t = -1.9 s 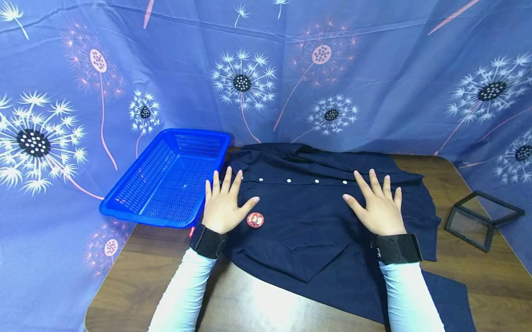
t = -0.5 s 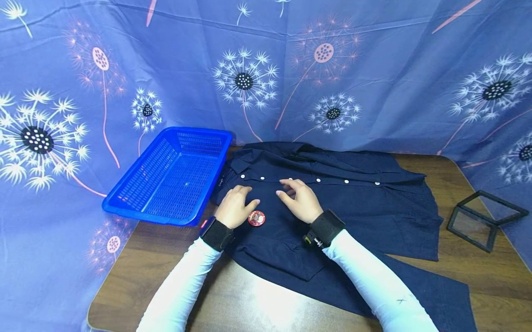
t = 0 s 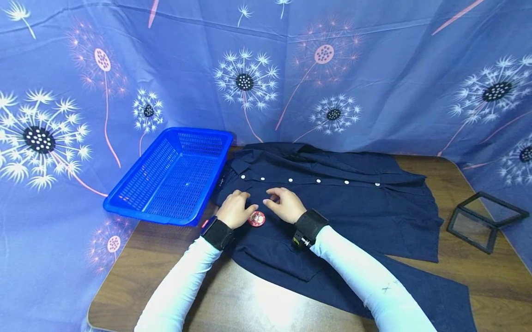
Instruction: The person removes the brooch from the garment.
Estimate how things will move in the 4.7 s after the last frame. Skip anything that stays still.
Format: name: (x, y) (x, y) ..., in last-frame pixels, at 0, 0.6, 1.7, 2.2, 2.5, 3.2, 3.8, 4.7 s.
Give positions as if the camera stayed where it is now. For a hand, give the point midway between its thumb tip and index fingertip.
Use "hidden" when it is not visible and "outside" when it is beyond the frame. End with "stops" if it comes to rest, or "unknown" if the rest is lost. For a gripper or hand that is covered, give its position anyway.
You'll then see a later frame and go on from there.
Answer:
left hand: (257, 202) (257, 207) (257, 216) stops
right hand: (270, 197) (266, 207) (264, 217) stops

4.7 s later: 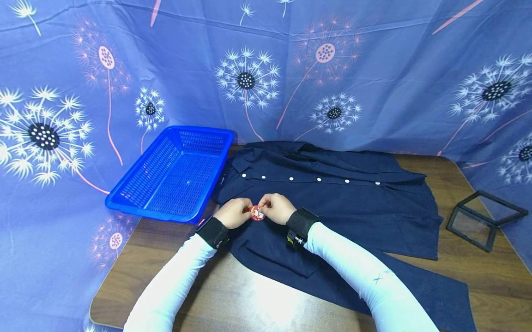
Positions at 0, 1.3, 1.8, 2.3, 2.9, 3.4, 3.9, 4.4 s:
round red brooch: (258, 213) (255, 215) (256, 217) (256, 222) (256, 224) stops
left hand: (256, 216) (256, 216) (257, 220) (257, 224) (257, 228) stops
right hand: (265, 211) (264, 216) (265, 221) (265, 226) (265, 228) (267, 231) stops

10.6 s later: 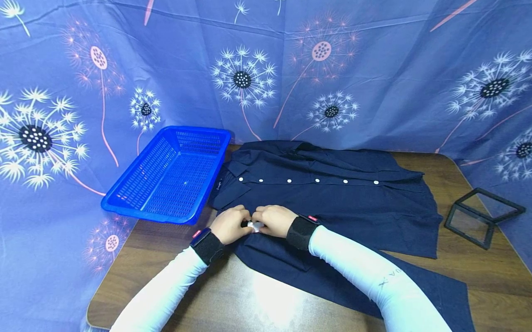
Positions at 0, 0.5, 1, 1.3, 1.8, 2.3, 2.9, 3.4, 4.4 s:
left hand: (255, 229) (256, 229) (256, 229) (256, 229) (256, 227) (254, 227) (254, 222) (253, 218) (254, 216)
right hand: (262, 229) (267, 231) (265, 229) (265, 230) (265, 228) (265, 227) (264, 222) (265, 220) (265, 218)

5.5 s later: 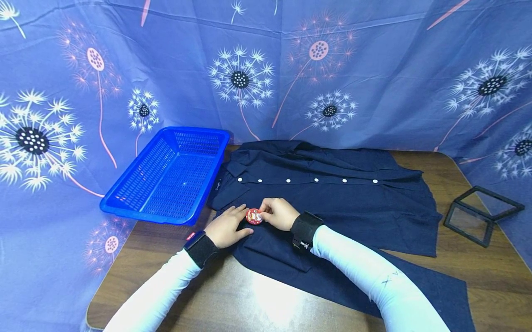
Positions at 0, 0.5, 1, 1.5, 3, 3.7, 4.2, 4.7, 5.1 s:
round red brooch: (254, 217) (255, 218) (255, 219) (255, 220) (255, 222) (257, 225) (257, 223) (260, 214) (267, 205)
right hand: (265, 218) (265, 218) (266, 219) (266, 221) (266, 223) (267, 225) (268, 222) (271, 214) (278, 206)

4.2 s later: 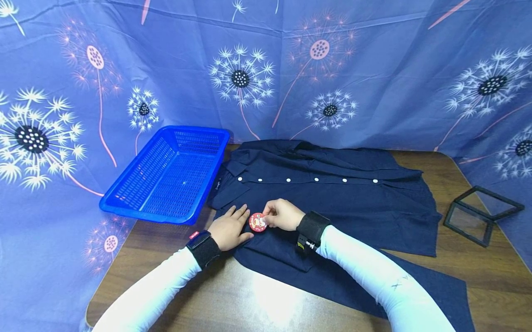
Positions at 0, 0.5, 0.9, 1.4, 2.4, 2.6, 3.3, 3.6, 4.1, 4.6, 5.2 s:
round red brooch: (258, 222) (260, 214) (267, 204) (281, 193) (303, 177) (303, 176) (297, 184) (296, 185) (294, 188) stops
left hand: (255, 225) (255, 225) (255, 225) (258, 222) (281, 202) (288, 197) (291, 186) (292, 188) (291, 190) stops
right hand: (269, 222) (272, 213) (279, 206) (294, 195) (317, 179) (317, 180) (311, 188) (310, 189) (308, 191) (309, 188) (311, 177)

